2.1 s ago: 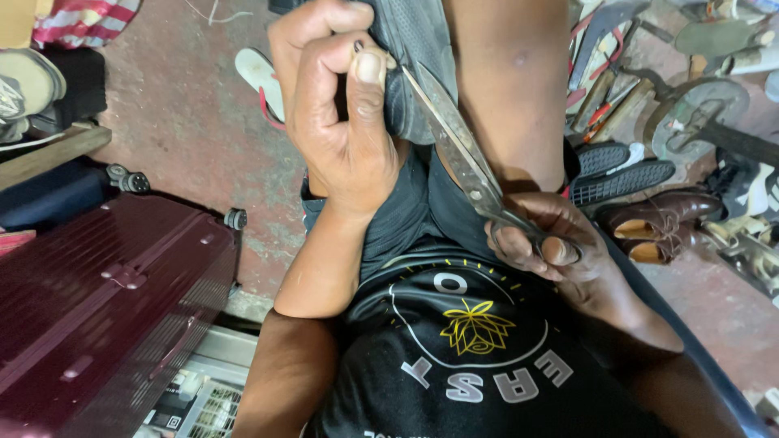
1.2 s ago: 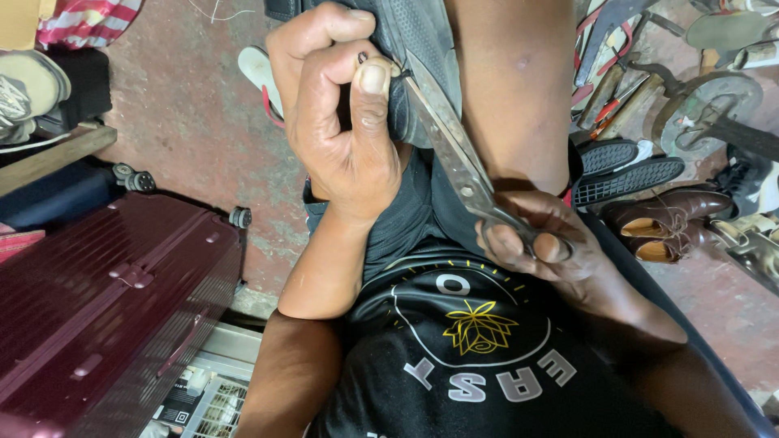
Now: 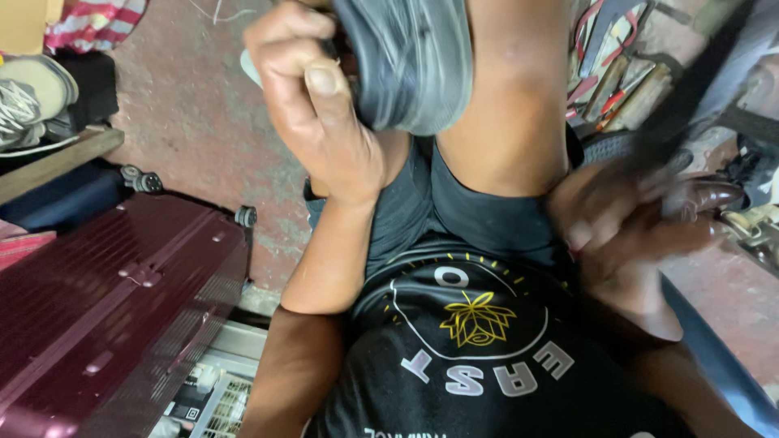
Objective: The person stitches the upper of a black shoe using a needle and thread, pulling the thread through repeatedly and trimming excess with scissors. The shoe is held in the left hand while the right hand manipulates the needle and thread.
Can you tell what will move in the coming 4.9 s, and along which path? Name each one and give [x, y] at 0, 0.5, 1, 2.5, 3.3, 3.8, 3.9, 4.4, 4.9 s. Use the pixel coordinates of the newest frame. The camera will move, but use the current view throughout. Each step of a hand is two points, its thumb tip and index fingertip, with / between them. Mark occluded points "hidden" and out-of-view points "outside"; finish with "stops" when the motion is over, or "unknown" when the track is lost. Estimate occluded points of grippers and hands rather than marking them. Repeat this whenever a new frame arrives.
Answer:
black leather shoe: [402, 51] [410, 40] [327, 32] [351, 26] [302, 1] outside outside outside [110, 32]
wooden-handled stitching awl: hidden hidden hidden outside [511, 57] outside outside [326, 22] [307, 88]
left hand: [324, 60]/[333, 66] [390, 71]/[374, 83] [283, 105]/[282, 62] [345, 92]/[351, 30] outside/[373, 42] outside/[294, 13] outside/[274, 27] outside/[207, 16] [136, 50]/[193, 69]

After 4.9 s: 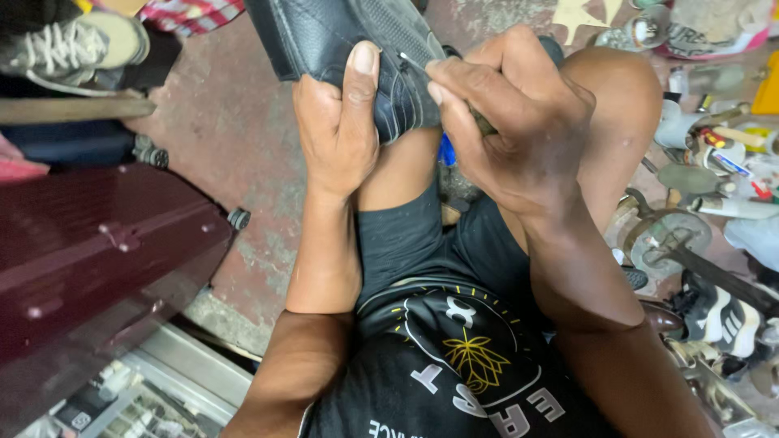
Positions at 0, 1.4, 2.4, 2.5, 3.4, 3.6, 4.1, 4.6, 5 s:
black leather shoe: [347, 36] [382, 57] outside outside outside outside outside outside outside
wooden-handled stitching awl: [477, 112] [494, 80] outside outside outside outside outside [583, 14] [576, 22]
left hand: [364, 52]/[373, 78] [394, 74]/[393, 84] outside outside outside outside/[417, 11] outside outside/[435, 21] outside/[446, 15]
right hand: [445, 89]/[440, 73] [450, 81]/[467, 94] outside outside outside outside outside [524, 24]/[554, 27] [539, 9]/[555, 4]

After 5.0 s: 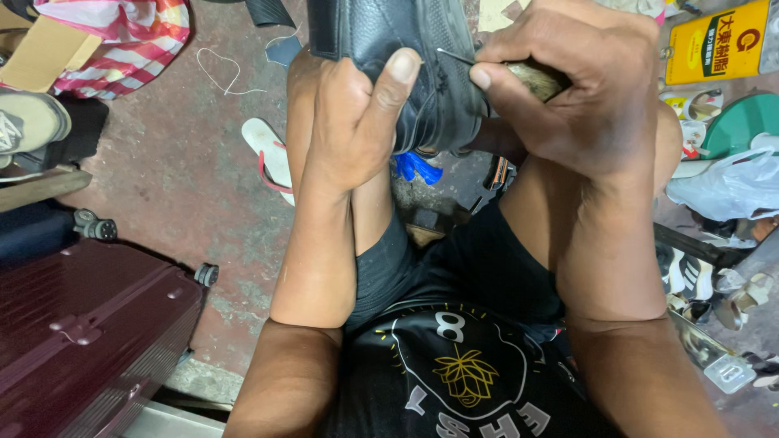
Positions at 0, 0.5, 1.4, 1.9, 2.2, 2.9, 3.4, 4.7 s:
black leather shoe: [396, 36] [385, 26] [408, 47] [395, 41] [400, 49] [247, 7] [290, 129] [550, 189]
wooden-handled stitching awl: [526, 78] [512, 85] [523, 93] [502, 84] [533, 64] [475, 42] hidden [626, 269]
left hand: [408, 57]/[399, 79] [412, 46]/[397, 69] [398, 58]/[384, 87] [401, 54]/[384, 86] [377, 56]/[369, 96] [339, 73]/[326, 28] [314, 141]/[300, 110] [570, 183]/[538, 183]
right hand: [488, 69]/[503, 64] [490, 75]/[482, 63] [501, 88]/[499, 77] [474, 77]/[476, 73] [507, 65]/[503, 54] [418, 77]/[457, 62] [470, 135]/[457, 122] [598, 241]/[597, 227]

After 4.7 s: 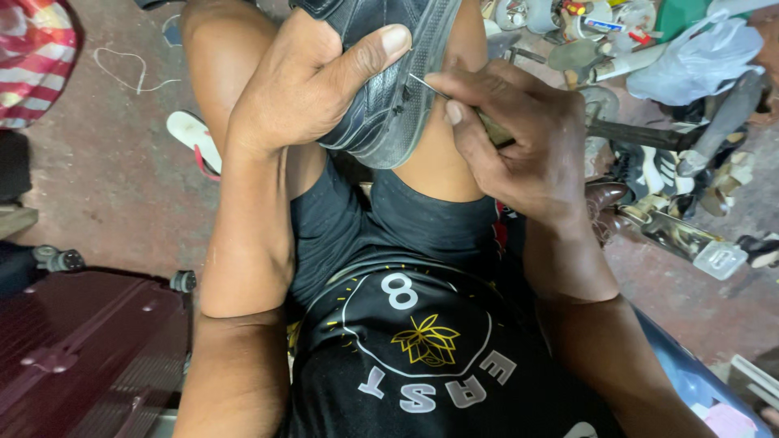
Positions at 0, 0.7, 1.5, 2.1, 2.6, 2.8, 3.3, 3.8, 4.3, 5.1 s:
black leather shoe: [389, 55] [404, 60] [391, 41] [404, 50] [398, 70] [399, 63] [395, 54] [394, 54] [414, 64] [394, 58]
wooden-handled stitching awl: [489, 124] [503, 123] [492, 74] [503, 98] [501, 73] [489, 58] [526, 55] [503, 86] [516, 77] [535, 65]
left hand: [399, 38]/[382, 54] [415, 47]/[409, 34] [398, 15]/[403, 17] [416, 24]/[416, 13] [413, 42]/[395, 50] [404, 27]/[409, 31] [396, 19]/[403, 24] [394, 28]/[398, 22] [418, 47]/[412, 24] [394, 22]/[393, 7]
right hand: [456, 102]/[442, 81] [469, 108]/[456, 81] [452, 74]/[458, 73] [468, 88]/[459, 65] [457, 84]/[464, 82] [444, 75]/[452, 77] [475, 58]/[479, 56] [462, 72]/[462, 50] [484, 95]/[489, 84] [486, 56]/[476, 60]

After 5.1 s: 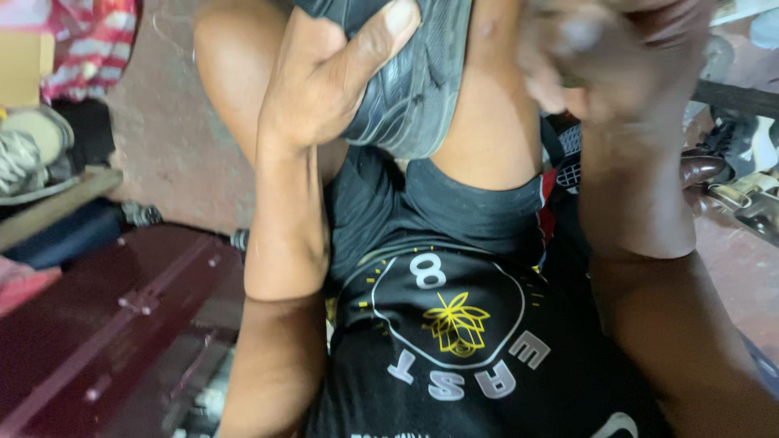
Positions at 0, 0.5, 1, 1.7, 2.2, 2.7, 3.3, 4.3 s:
black leather shoe: [408, 55] [399, 40] [400, 42] [403, 36] [391, 34] [397, 28] [386, 35] [390, 19]
wooden-handled stitching awl: [578, 55] [528, 87] [529, 77] [526, 29] [554, 34] [532, 83] [515, 16] hidden
left hand: [405, 16]/outside [406, 25]/outside [411, 27]/[409, 1] [398, 21]/[404, 3] [388, 16]/[399, 4] [401, 23]/[406, 19] [380, 5]/outside [385, 13]/outside
right hand: [517, 46]/[507, 48] [481, 65]/[478, 43] [481, 64]/[488, 60] [468, 39]/[483, 52] [495, 10]/[495, 8] [491, 53]/[483, 29] [456, 31]/[466, 47] outside

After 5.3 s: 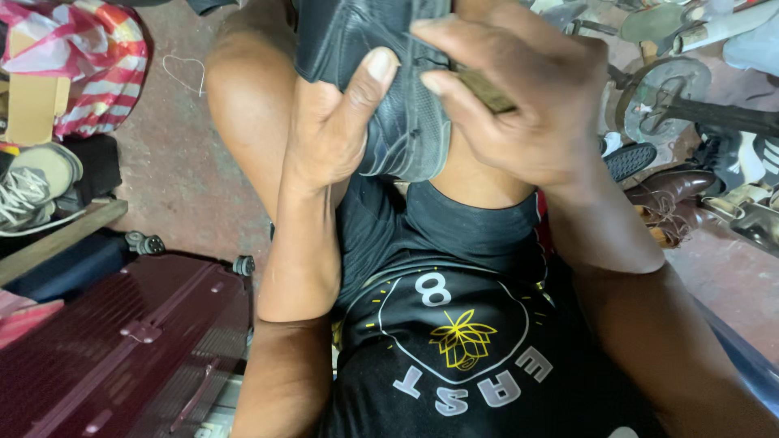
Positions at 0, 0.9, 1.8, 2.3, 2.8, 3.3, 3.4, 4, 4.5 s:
black leather shoe: [377, 55] [374, 48] [379, 43] [371, 42] [371, 59] [349, 65] [319, 79] [284, 123] [288, 87]
wooden-handled stitching awl: [481, 88] [503, 103] [504, 26] [484, 48] [463, 71] [436, 118] [428, 122] [400, 208] [419, 164]
left hand: [383, 60]/[391, 33] [382, 59]/[388, 27] [381, 53]/[387, 23] [353, 48]/[371, 40] [375, 64]/[385, 30] [337, 82]/[359, 47] [302, 94]/[329, 47] [259, 128]/[290, 87] [279, 113]/[298, 60]
right hand: [437, 74]/[443, 42] [465, 79]/[451, 51] [448, 38]/[460, 59] outside [416, 73]/[430, 52] [404, 131]/[413, 130] [397, 135]/[407, 130] [365, 209]/[373, 196] [388, 172]/[394, 166]

